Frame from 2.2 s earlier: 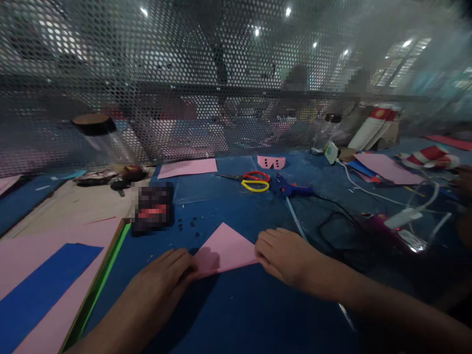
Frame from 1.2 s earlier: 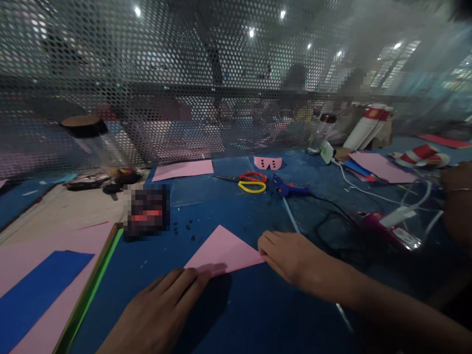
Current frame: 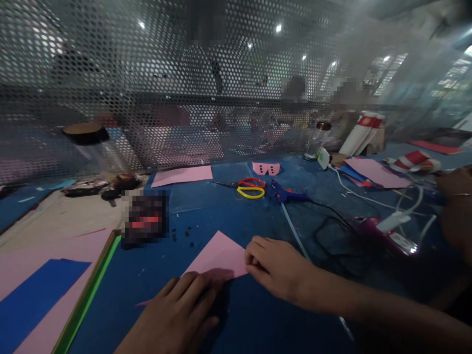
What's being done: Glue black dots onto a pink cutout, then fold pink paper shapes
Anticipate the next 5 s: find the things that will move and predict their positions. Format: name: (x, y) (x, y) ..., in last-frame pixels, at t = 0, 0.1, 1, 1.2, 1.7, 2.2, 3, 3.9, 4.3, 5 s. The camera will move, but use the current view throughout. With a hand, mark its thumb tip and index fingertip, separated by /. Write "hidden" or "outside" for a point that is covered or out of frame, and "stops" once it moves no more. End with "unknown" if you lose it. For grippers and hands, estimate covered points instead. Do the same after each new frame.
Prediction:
folded pink paper triangle: (221, 258) (221, 256) (221, 258) (222, 258) (222, 258) (220, 257) (222, 246) (221, 261) stops
left hand: (210, 310)/(226, 285) (210, 311)/(226, 282) (211, 313)/(229, 281) (211, 312)/(230, 278) (211, 313)/(229, 279) (211, 309)/(227, 283) (225, 273)/(233, 277) (201, 278)/(205, 283) (189, 282)/(187, 291) (166, 290)/(165, 295)
right hand: (251, 263)/(252, 266) (243, 265)/(245, 268) (258, 264)/(257, 267) (269, 263)/(267, 264) (285, 258)/(281, 261) (243, 273)/(242, 275) stops

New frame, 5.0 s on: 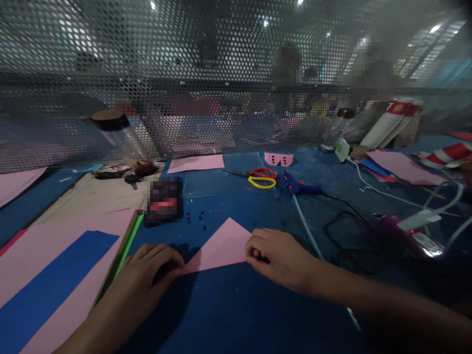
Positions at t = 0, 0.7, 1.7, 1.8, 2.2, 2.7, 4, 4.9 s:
folded pink paper triangle: (229, 246) (229, 245) (229, 244) (230, 244) (233, 244) (231, 243) (235, 210) (238, 277)
left hand: (182, 265)/(181, 269) (204, 263)/(206, 268) (211, 272)/(225, 267) (210, 272)/(224, 266) (210, 272)/(226, 260) (208, 270)/(225, 261) (230, 226)/(230, 239) (225, 256)/(230, 253)
right hand: (253, 258)/(253, 260) (252, 258)/(253, 260) (252, 257)/(250, 260) (254, 249)/(252, 254) (261, 237)/(258, 239) (256, 259)/(257, 256) (253, 246)/(252, 247) (248, 248)/(248, 249)

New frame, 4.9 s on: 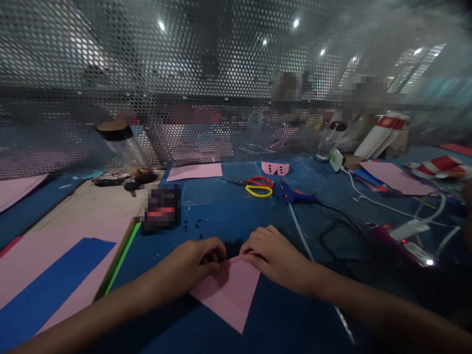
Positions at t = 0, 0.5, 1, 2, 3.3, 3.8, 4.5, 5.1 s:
folded pink paper triangle: (233, 287) (232, 284) (226, 287) (231, 266) stops
left hand: (220, 265)/(226, 263) (209, 258)/(218, 268) (211, 271)/(223, 274) (218, 271)/(223, 270) (221, 319)/(233, 280) (222, 322)/(232, 283) (217, 314)/(233, 280) (218, 311)/(234, 279)
right hand: (244, 257)/(244, 259) (246, 254)/(244, 253) (232, 331)/(236, 284) (240, 270)/(247, 271) (241, 278)/(241, 274) (241, 281)/(241, 274) (240, 285)/(241, 277) (241, 284)/(245, 279)

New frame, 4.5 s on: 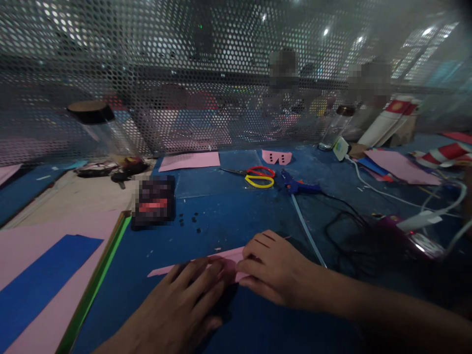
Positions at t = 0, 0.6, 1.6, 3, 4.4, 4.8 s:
left hand: (218, 311)/(234, 276) (218, 308)/(235, 275) (219, 304)/(234, 274) (218, 293)/(230, 293) (208, 311)/(226, 295) (209, 313)/(222, 294)
right hand: (242, 283)/(243, 273) (243, 282)/(247, 276) (244, 284)/(249, 277) (244, 291)/(249, 293) (252, 307)/(267, 294) (250, 296)/(256, 285)

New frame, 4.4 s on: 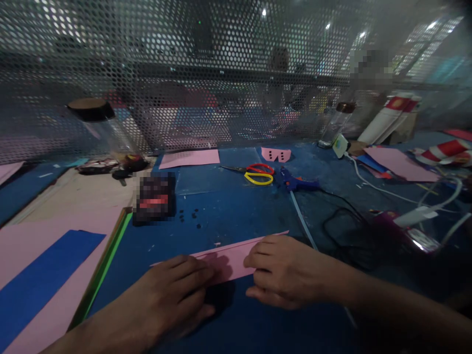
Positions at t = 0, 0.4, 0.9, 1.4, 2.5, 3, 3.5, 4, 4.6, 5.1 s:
folded pink paper triangle: (229, 263) (229, 262) (234, 264) (233, 266) (228, 279) (222, 249) (220, 260) (223, 261) (211, 245) (206, 241)
left hand: (208, 302)/(226, 287) (209, 304)/(222, 286) (211, 275)/(226, 263) (211, 273)/(226, 257) (220, 266)/(218, 270) (218, 250)/(207, 255) (222, 257)/(209, 269) (223, 260)/(207, 272) (211, 252)/(195, 261) (208, 246)/(192, 259)
right hand: (251, 298)/(265, 286) (249, 288)/(254, 278) (249, 246)/(247, 246) (247, 247)/(249, 246) (245, 249)/(241, 241) (234, 261)/(238, 259) (236, 256)/(235, 264) (236, 256)/(236, 265) (260, 172)/(259, 169) (258, 178)/(262, 171)

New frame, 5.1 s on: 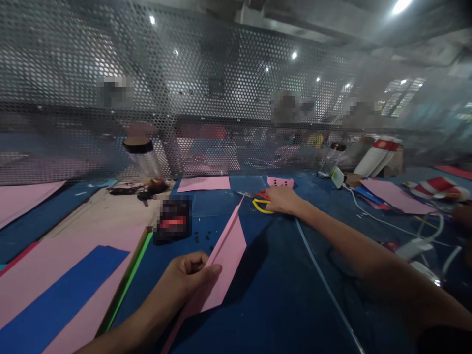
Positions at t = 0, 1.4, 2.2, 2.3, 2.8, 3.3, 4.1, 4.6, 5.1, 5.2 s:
folded pink paper triangle: (223, 261) (208, 244) (212, 247) (212, 247) (213, 248) stops
red and yellow scissors: (260, 202) (273, 274) (270, 279) stops
left hand: (226, 264)/(210, 278) (211, 245)/(201, 256) (213, 247)/(204, 260) (214, 246)/(204, 261) (215, 249)/(205, 262) (213, 248)/(202, 264) (214, 253)/(202, 264) (214, 254)/(202, 264) stops
right hand: (266, 204)/(269, 198) (281, 290)/(276, 286) (279, 296)/(278, 293) (278, 295)/(279, 293) (277, 291)/(279, 292) (275, 287)/(280, 291) (275, 290)/(281, 296) stops

